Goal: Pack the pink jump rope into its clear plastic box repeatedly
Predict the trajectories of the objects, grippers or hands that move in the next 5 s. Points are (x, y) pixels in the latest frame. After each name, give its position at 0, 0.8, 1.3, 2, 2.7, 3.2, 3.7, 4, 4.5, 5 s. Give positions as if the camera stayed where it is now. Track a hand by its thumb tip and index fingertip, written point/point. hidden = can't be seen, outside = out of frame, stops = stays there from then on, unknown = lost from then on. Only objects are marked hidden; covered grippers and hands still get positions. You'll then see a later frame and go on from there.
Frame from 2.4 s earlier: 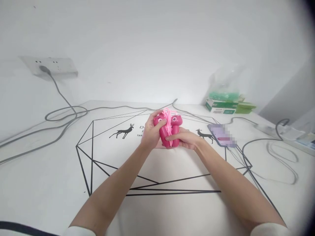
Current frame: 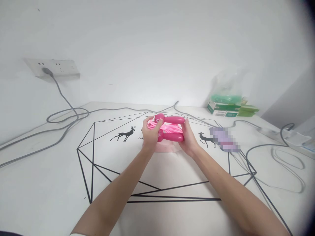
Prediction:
pink jump rope: (167, 128) (169, 128) (174, 130) (175, 131) (178, 132) (178, 132) (179, 129) (179, 132) (188, 130) (191, 132)
right hand: (186, 116)/(170, 119) (194, 118)/(180, 114) (184, 121)/(187, 118) (185, 121)/(189, 122) (188, 122)/(188, 123) (193, 120)/(190, 122) (203, 119)/(192, 116) (189, 122)/(193, 120) (199, 123)/(203, 123) (202, 126)/(206, 125)

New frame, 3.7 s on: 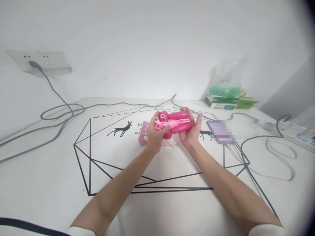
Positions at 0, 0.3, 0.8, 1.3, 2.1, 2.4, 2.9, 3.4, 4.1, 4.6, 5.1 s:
pink jump rope: (173, 123) (174, 126) (183, 124) (187, 126) (192, 120) (183, 128) (179, 129) (177, 131) (175, 131) (172, 131) hidden
left hand: (170, 126)/(158, 112) (174, 129)/(163, 114) (171, 128)/(170, 120) (171, 141)/(174, 123) (169, 132)/(173, 121) (169, 133)/(170, 127) (172, 136)/(171, 125) (169, 139)/(171, 123) stops
right hand: (198, 112)/(187, 110) (184, 116)/(188, 114) (195, 116)/(199, 116) (197, 119)/(201, 119) (204, 115)/(207, 116) (195, 119)/(197, 119) (192, 121)/(194, 121) (187, 122)/(190, 121) (185, 121)/(185, 121) (182, 124)/(178, 123) unknown

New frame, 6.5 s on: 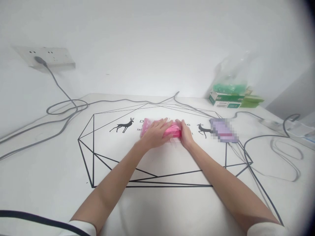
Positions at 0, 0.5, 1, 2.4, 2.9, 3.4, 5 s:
pink jump rope: hidden (167, 130) (163, 131) (162, 132) (161, 131) stops
left hand: (173, 135)/(173, 122) (164, 140)/(166, 126) stops

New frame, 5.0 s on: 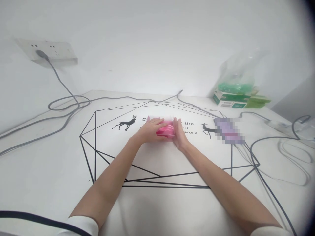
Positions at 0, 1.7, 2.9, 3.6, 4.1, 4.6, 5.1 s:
left hand: (169, 140)/(169, 125) (180, 143)/(176, 125) (177, 133)/(175, 123) (176, 132)/(176, 123) (176, 133)/(180, 126) stops

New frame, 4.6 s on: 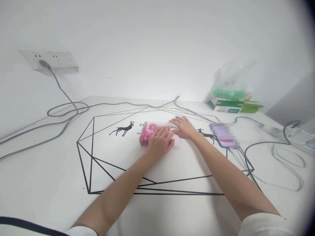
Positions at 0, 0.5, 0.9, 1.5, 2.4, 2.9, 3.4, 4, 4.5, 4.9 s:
left hand: (172, 139)/(174, 132) (172, 139)/(174, 133) (172, 139)/(177, 130) (172, 139)/(178, 136) (172, 138)/(173, 137) (172, 141)/(173, 138) (162, 144)/(164, 131) (159, 146)/(157, 129) (153, 130)/(155, 127) (157, 141)/(156, 132)
right hand: (173, 130)/(169, 122) (173, 134)/(170, 126) (176, 132)/(170, 128) (181, 131)/(174, 128) (174, 134)/(170, 129) (175, 126)/(173, 120) (170, 127)/(167, 120) (159, 144)/(157, 130) (168, 140)/(162, 133) (169, 139)/(165, 133)

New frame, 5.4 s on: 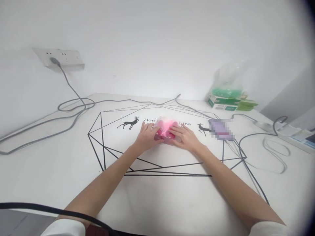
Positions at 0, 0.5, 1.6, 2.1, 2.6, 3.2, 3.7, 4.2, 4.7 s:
left hand: (163, 140)/(161, 130) (165, 140)/(162, 126) (153, 133)/(154, 128) (154, 135)/(155, 130) (154, 135)/(155, 130) (154, 127)/(155, 123) (167, 130)/(165, 125) (168, 137)/(167, 131) (161, 136)/(161, 128)
right hand: (171, 140)/(168, 132) (175, 139)/(172, 130) (183, 136)/(181, 131) (183, 135)/(181, 131) (183, 136)/(181, 131) (185, 129)/(182, 125) (173, 126)/(170, 123) (174, 124)/(172, 120) (175, 124)/(172, 124)

